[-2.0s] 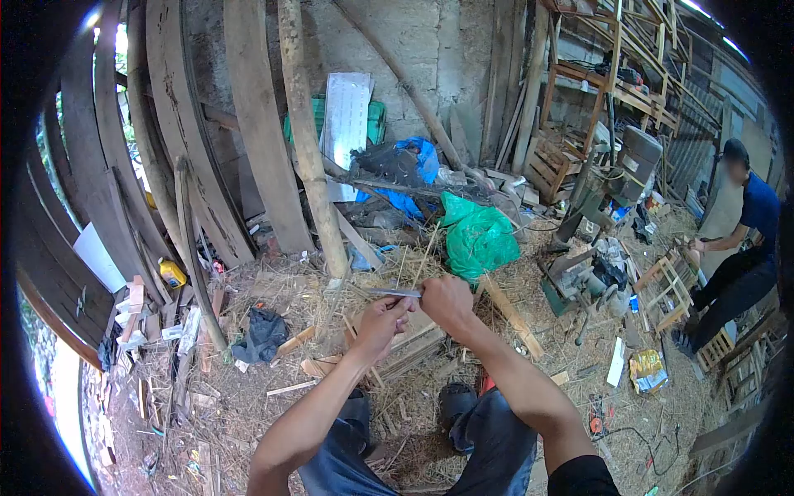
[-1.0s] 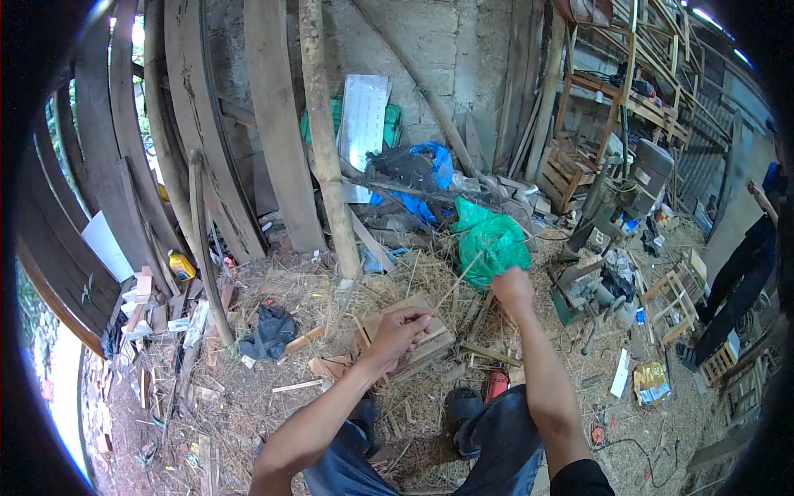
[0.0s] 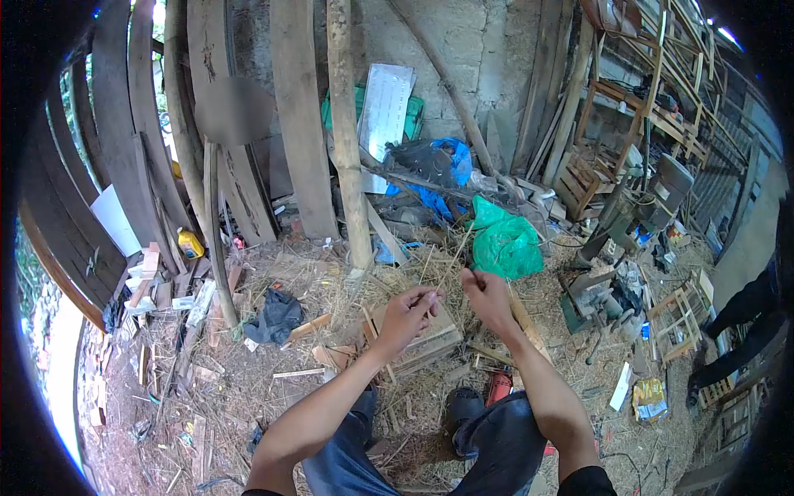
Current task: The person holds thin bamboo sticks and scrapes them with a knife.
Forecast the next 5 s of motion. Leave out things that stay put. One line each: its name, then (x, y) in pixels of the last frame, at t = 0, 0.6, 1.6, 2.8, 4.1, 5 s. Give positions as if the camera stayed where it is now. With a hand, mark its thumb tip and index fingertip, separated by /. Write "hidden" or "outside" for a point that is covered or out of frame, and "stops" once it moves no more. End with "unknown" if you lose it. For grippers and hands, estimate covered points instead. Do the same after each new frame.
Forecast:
knife with dark handle: (475, 273) (481, 267) (440, 296) (479, 263) (457, 291) (491, 273)
thin bamboo stick: (453, 263) (459, 269) (405, 248) (455, 264) (470, 267) (466, 281)
left hand: (433, 296)/(442, 292) (439, 301)/(446, 302) (416, 280)/(421, 276) (432, 303)/(436, 307) (448, 303)/(452, 308) (440, 308)/(439, 308)
right hand: (464, 275)/(461, 285) (490, 275)/(490, 276) (442, 296)/(442, 292) (486, 274)/(486, 262) (472, 287)/(474, 292) (505, 281)/(507, 284)

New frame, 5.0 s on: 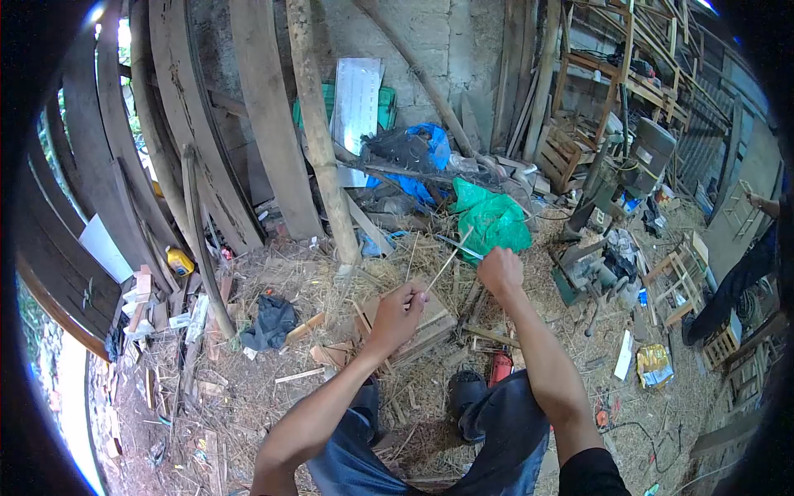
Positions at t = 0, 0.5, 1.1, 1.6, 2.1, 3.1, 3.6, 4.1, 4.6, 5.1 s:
knife with dark handle: (474, 254) (490, 257) (431, 267) (463, 261) (452, 256) (456, 259) (487, 249) (473, 247) (495, 259) (438, 260)
thin bamboo stick: (447, 264) (434, 253) (440, 231) (445, 257) (448, 251) (445, 255) (451, 269) (438, 270) (442, 277) (426, 253)
left hand: (423, 294)/(423, 294) (413, 292)/(415, 295) (425, 276)/(433, 285) (428, 291)/(434, 299) (435, 286)/(440, 295) (427, 290)/(432, 301) (429, 300)/(433, 310) (416, 296)/(421, 308) (411, 305)/(412, 315) (404, 290)/(405, 292)
right hand: (489, 260)/(492, 264) (493, 261)/(499, 267) (444, 262)/(451, 268) (472, 262)/(479, 268) (468, 256)/(471, 261) (469, 261)/(473, 267) (495, 256)/(501, 260) (481, 256)/(485, 263) (509, 266)/(515, 270) (450, 267)/(456, 271)

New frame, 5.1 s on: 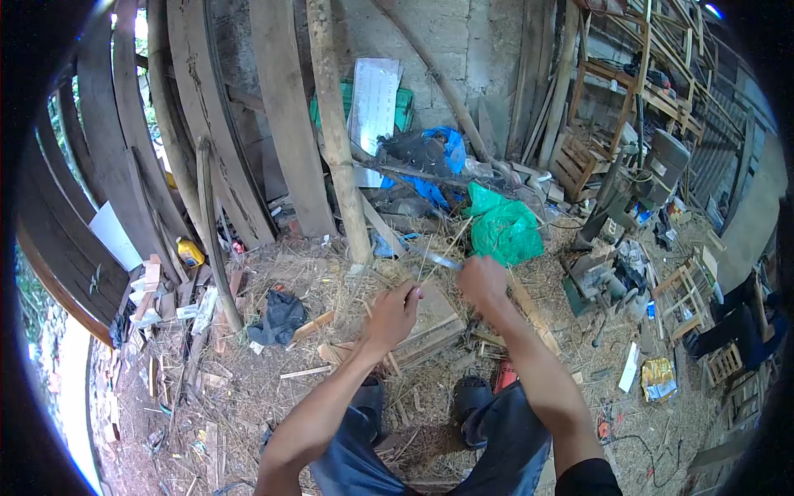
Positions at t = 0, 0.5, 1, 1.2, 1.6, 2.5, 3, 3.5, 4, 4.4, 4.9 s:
knife with dark handle: (452, 264) (478, 262) (523, 257) (519, 257) (509, 238) (454, 264) (515, 267) (440, 275) (454, 272) (481, 260) (480, 266)
thin bamboo stick: (442, 257) (446, 261) (461, 272) (447, 260) (467, 263) (455, 256) (458, 273) (449, 253) (456, 255) (459, 263) (440, 255)
left hand: (418, 292)/(418, 294) (420, 295)/(420, 298) (425, 307)/(426, 310) (416, 299)/(417, 304) (435, 298)/(437, 306) (440, 287)/(446, 296) (434, 303)/(440, 313) (433, 288)/(437, 298) (438, 288)/(441, 298) (440, 292)/(443, 301) (423, 289)/(424, 295)
right hand: (464, 271)/(470, 275) (492, 265)/(496, 270) (527, 270)/(529, 274) (508, 260)/(515, 268) (483, 247)/(479, 255) (470, 262)/(473, 270) (523, 273)/(526, 278) (453, 276)/(458, 279) (467, 274)/(471, 277) (499, 265)/(500, 269) (483, 267)/(490, 274)

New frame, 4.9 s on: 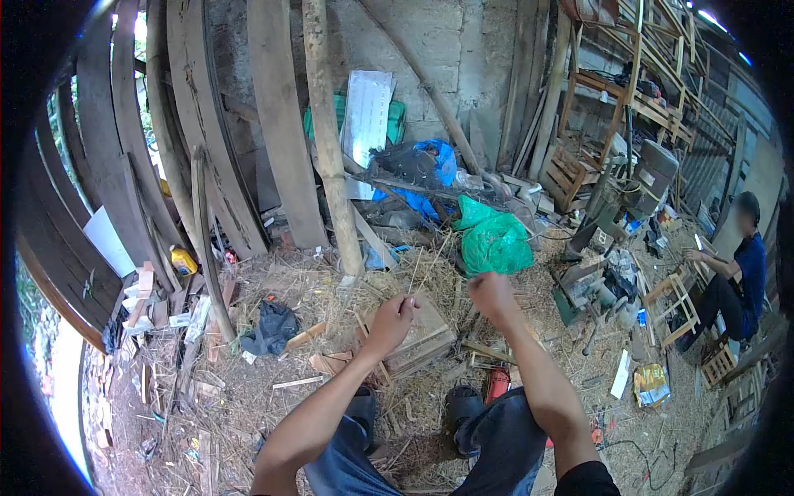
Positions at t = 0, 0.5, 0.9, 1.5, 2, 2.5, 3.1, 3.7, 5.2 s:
knife with dark handle: (469, 278) (452, 279) (482, 280) (439, 295) (492, 276) (476, 273) (453, 289) (478, 280) (457, 280)
thin bamboo stick: (429, 268) (445, 269) (454, 285) (448, 264) (448, 286) (456, 284) (459, 280) (439, 281) (447, 283)
left hand: (413, 301)/(414, 307) (426, 298)/(427, 300) (435, 308)/(435, 310) (426, 298)/(425, 302) (421, 308)/(421, 310) (431, 309)/(431, 308) (430, 307)/(427, 304) (415, 305)/(415, 303) (432, 311)/(439, 301)
right hand: (472, 279)/(479, 286) (468, 279)/(472, 284) (499, 280)/(501, 284) (452, 298)/(460, 302) (502, 286)/(505, 291) (488, 281)/(490, 288) (470, 292)/(478, 298) (489, 287)/(497, 292) (473, 282)/(474, 286)

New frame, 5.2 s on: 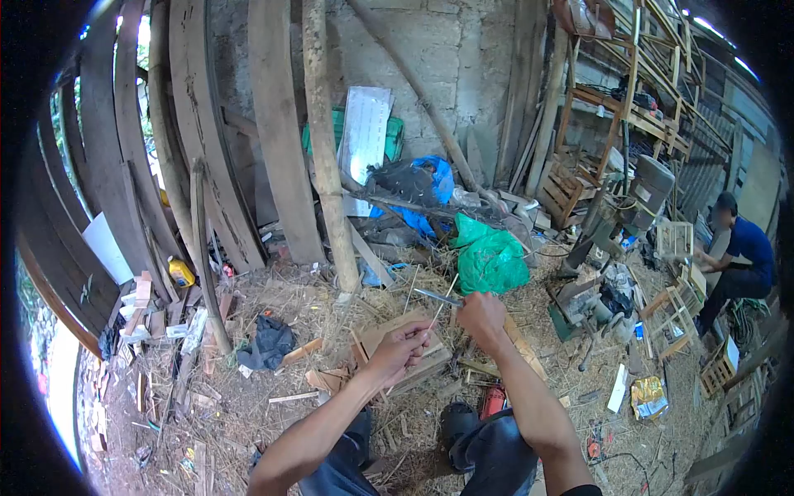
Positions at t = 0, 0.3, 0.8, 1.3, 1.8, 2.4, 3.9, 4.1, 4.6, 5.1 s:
knife with dark handle: (452, 301) (431, 320) (436, 321) (472, 299) (470, 298) (469, 303) (487, 283) (478, 279) (424, 311) (427, 306)
left hand: (425, 333)/(433, 323) (424, 328)/(431, 324) (423, 329)/(427, 324) (427, 334)/(431, 333) (432, 342)/(434, 340) (419, 335)/(425, 336) (409, 328)/(414, 332) (419, 331)/(422, 335) (418, 320)/(426, 320) (419, 316)/(428, 315)
right hand: (467, 303)/(468, 306) (444, 316)/(449, 320) (450, 320)/(455, 326) (487, 301)/(489, 307) (485, 303)/(488, 307) (477, 308)/(483, 311) (472, 288)/(470, 293) (454, 290)/(450, 293) (435, 315)/(445, 313) (435, 312)/(447, 312)

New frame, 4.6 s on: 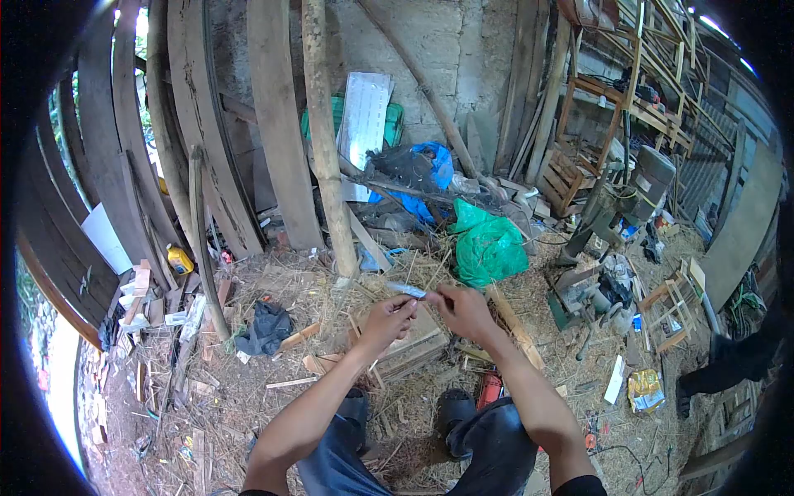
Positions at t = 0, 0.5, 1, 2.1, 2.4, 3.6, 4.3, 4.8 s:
knife with dark handle: (421, 294) (423, 288) (426, 286) (445, 270) (453, 268) (452, 297) (451, 284) (434, 289)
thin bamboo stick: (431, 283) (430, 274) (430, 272) (429, 280) (417, 269) (465, 276) (456, 265) (458, 251)
left hand: (414, 303)/(422, 303) (415, 298)/(424, 297) (412, 305)/(422, 300) (411, 305)/(419, 304) (401, 296)/(408, 297) (428, 310)/(426, 308) (403, 300)/(402, 295) (415, 290)/(416, 284)
right hand: (432, 297)/(442, 296) (431, 294)/(443, 295) (433, 290)/(446, 290) (455, 277)/(462, 285) (455, 269)/(448, 274) (450, 293)/(444, 297) (452, 279)/(451, 279) (435, 285)/(430, 283)

